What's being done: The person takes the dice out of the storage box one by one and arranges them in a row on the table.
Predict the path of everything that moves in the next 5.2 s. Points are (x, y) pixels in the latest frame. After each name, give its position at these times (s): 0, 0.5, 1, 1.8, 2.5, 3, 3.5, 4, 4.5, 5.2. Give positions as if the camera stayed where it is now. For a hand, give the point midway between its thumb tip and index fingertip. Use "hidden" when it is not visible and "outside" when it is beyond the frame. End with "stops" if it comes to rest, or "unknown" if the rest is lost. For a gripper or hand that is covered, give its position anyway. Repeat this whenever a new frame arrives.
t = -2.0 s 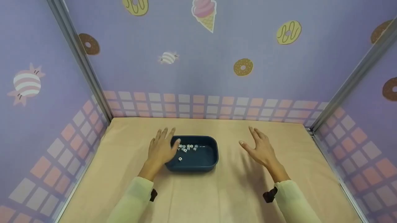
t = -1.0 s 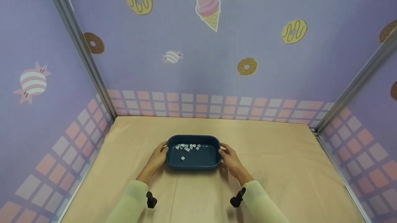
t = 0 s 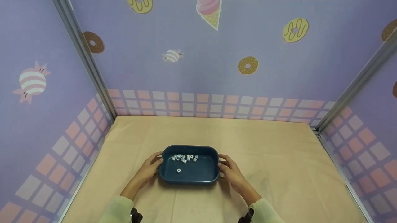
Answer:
small white die: (195, 160) (195, 160) (195, 160) (195, 160) (195, 160) (189, 160) (192, 160) (192, 161) (189, 158) (222, 156)
right hand: (216, 157) (216, 157) (217, 153) (195, 151) (191, 155) (191, 157) (192, 158) (192, 160) (191, 154) (221, 154)

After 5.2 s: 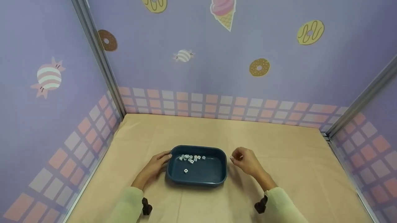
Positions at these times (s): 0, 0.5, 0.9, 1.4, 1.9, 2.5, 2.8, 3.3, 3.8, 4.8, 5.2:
small white die: (232, 158) (231, 169) stops
right hand: (229, 155) (229, 167) (229, 168) (229, 168) (227, 156) (202, 151) (200, 153) (201, 154) (201, 154) (200, 160) (200, 161)

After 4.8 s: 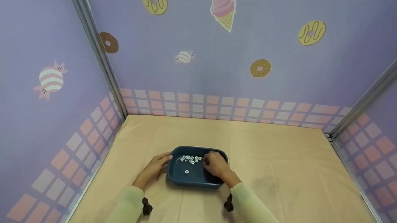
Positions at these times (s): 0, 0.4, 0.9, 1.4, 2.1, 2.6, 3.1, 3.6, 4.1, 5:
small white die: (204, 163) (203, 161) (217, 154) (238, 167) (235, 172) stops
right hand: (201, 161) (201, 162) (215, 153) (236, 165) (234, 170) (233, 170) (233, 170) (226, 154) (194, 157) (185, 168)

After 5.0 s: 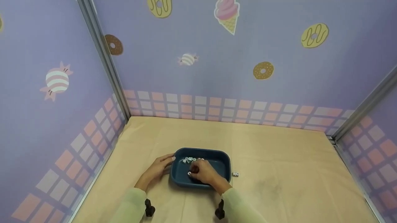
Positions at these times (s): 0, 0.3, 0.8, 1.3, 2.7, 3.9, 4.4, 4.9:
small white die: (189, 173) (190, 174) (190, 172) (210, 165) (241, 174) stops
right hand: (188, 170) (187, 171) (187, 170) (208, 164) (238, 172) (239, 170) (221, 154) (202, 154)

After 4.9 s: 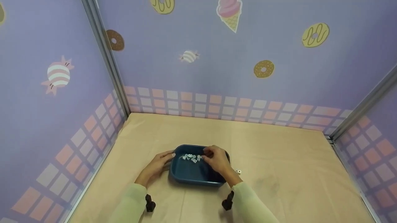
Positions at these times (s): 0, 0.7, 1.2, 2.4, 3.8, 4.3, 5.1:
small white die: (202, 157) (201, 159) (201, 163) (246, 168) (243, 172) stops
right hand: (201, 151) (199, 157) (199, 160) (243, 166) (240, 171) (231, 154) (199, 150)

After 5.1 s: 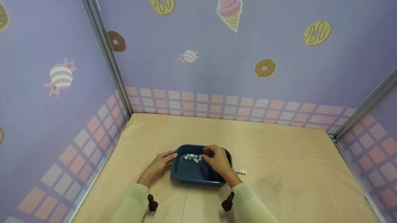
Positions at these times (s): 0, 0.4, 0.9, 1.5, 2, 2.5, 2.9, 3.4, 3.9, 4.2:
small white die: (200, 159) (200, 159) (200, 160) (200, 160) (200, 162) (201, 162) (201, 162) (202, 162) (201, 158) (207, 153)
right hand: (201, 150) (199, 155) (198, 157) (198, 157) (199, 159) (199, 160) (199, 159) (200, 160) (199, 156) (205, 151)

